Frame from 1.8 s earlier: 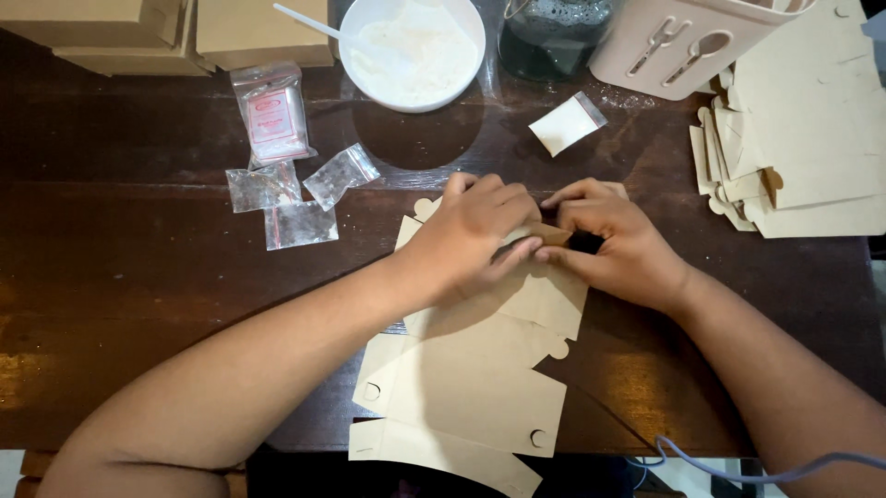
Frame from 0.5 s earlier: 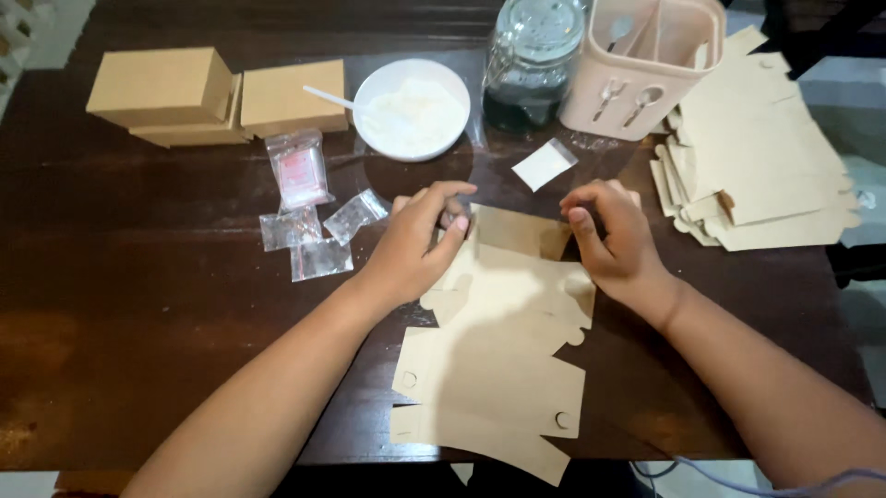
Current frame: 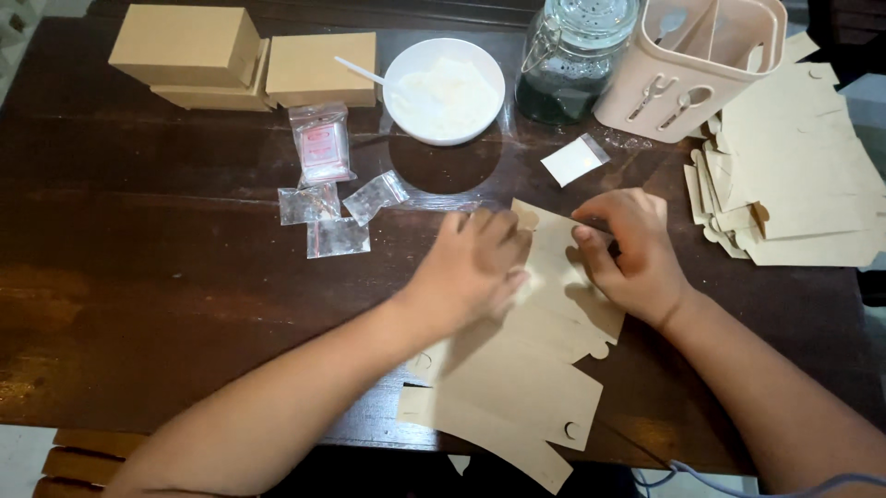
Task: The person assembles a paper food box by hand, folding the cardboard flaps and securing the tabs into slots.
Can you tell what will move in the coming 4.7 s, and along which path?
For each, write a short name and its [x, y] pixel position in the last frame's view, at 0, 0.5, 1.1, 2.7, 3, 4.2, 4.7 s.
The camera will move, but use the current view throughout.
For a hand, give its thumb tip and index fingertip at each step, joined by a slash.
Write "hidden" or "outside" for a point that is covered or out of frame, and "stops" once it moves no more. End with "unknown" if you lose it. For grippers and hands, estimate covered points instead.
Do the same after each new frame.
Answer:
flat brown cardboard box blank: [519, 339] [531, 335] [532, 322] [524, 328] [522, 341] [513, 336] [515, 339]
left hand: [525, 275]/[523, 246] [573, 343]/[557, 266] [564, 333]/[553, 262] unknown
right hand: [576, 231]/[575, 220] [547, 246]/[530, 234] [557, 210]/[537, 210] [550, 224]/[546, 222] [551, 233]/[545, 232] [537, 232]/[533, 227] [542, 234]/[535, 225]

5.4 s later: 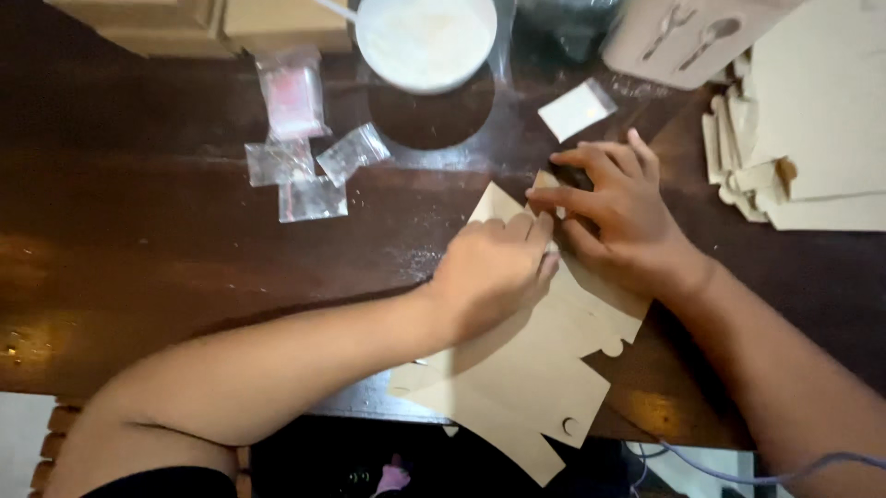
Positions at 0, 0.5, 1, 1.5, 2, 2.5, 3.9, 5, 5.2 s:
left hand: [551, 252]/[540, 221] [557, 250]/[548, 216] [515, 269]/[523, 243] [533, 261]/[547, 211] [544, 255]/[537, 213] [540, 252]/[544, 213] [555, 254]/[546, 205] [546, 262]/[543, 229] [557, 255]/[550, 207]
right hand: [567, 219]/[536, 203] [577, 224]/[541, 209] [561, 234]/[559, 233] [581, 217]/[532, 201] [570, 227]/[532, 208] [580, 215]/[541, 197] [578, 223]/[545, 201] [566, 234]/[537, 224] [580, 214]/[545, 197]

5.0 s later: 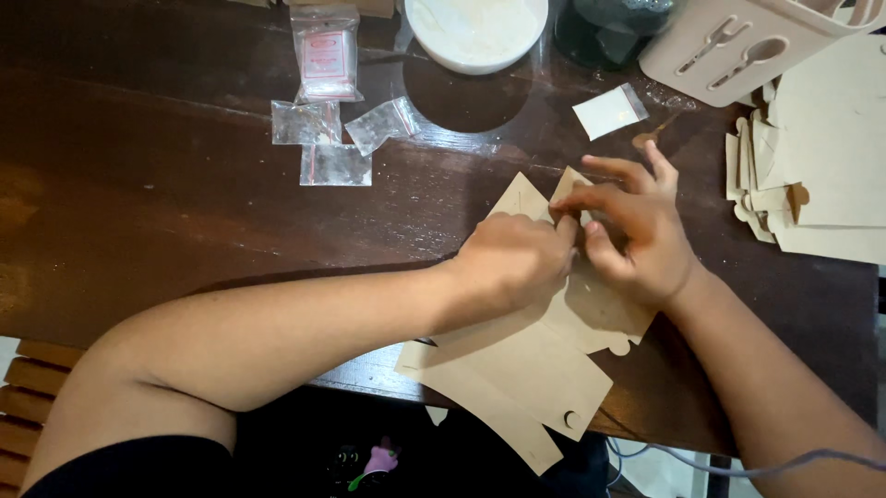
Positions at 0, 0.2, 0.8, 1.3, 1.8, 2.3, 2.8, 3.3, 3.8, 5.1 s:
left hand: [560, 253]/[560, 219] [574, 247]/[573, 196] [562, 252]/[567, 219] [562, 242]/[552, 231] [565, 238]/[540, 243] [547, 246]/[541, 229] [546, 246]/[547, 208] stops
right hand: [593, 223]/[561, 211] [609, 204]/[573, 184] [594, 217]/[571, 197] [592, 227]/[574, 199] [594, 227]/[569, 200] [589, 222]/[569, 190] [585, 218]/[574, 175] [586, 215]/[572, 180] [583, 225]/[562, 195] [599, 206]/[572, 187]

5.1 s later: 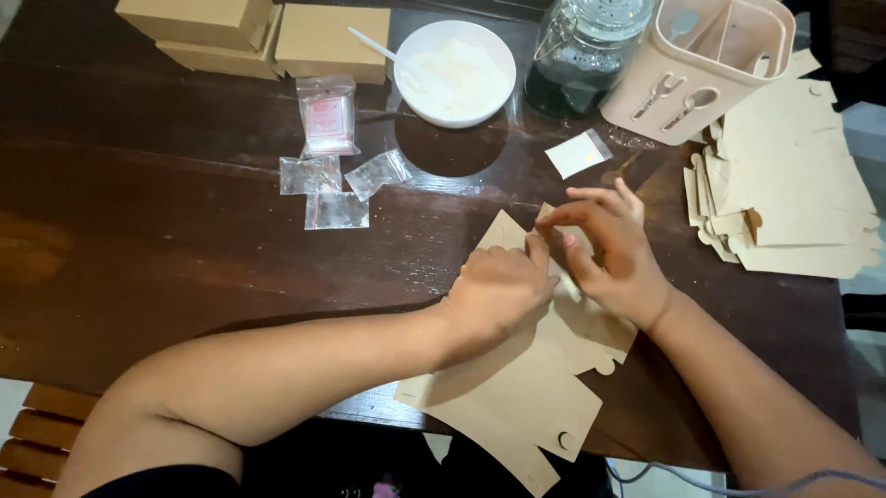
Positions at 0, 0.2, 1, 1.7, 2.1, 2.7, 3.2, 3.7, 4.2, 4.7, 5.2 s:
right hand: [569, 236]/[544, 221] [569, 236]/[550, 216] [566, 238]/[546, 212] [560, 246]/[544, 222] [560, 243]/[544, 223] [560, 236]/[549, 212] [556, 251]/[539, 223] [568, 243]/[544, 220] [563, 246]/[539, 221] [572, 238]/[547, 214] [576, 230]/[554, 202]

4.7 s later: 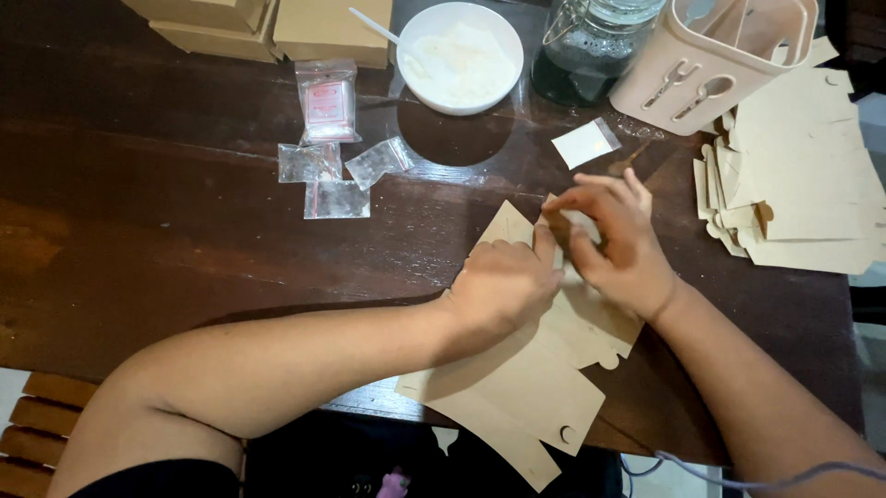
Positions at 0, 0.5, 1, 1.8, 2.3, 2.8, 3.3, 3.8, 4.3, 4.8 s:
right hand: [580, 232]/[555, 207] [585, 224]/[562, 195] [572, 238]/[552, 215] [579, 233]/[554, 210] [575, 230]/[557, 199] [565, 244]/[549, 211] [568, 237]/[548, 213] stops

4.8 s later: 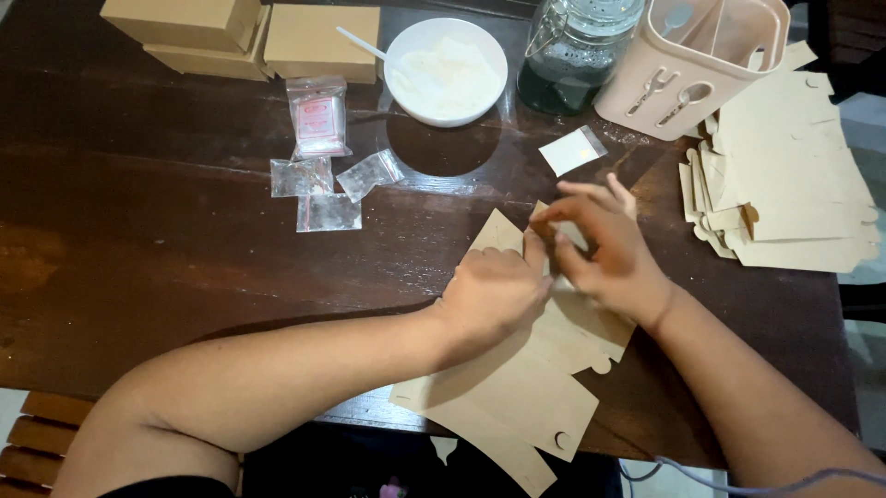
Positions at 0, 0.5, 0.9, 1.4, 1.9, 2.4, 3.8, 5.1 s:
left hand: [546, 278]/[527, 234] [547, 277]/[528, 233] [548, 274]/[525, 234] [547, 275]/[526, 232] [544, 276]/[526, 235] [536, 277]/[524, 236] [542, 274]/[526, 236] [532, 256]/[519, 206]
right hand: [562, 241]/[543, 218] [565, 237]/[545, 214] [565, 235]/[544, 218] [564, 239]/[543, 223] [563, 228]/[546, 214] [560, 238]/[539, 228] [565, 236]/[545, 219] [597, 269]/[626, 249]

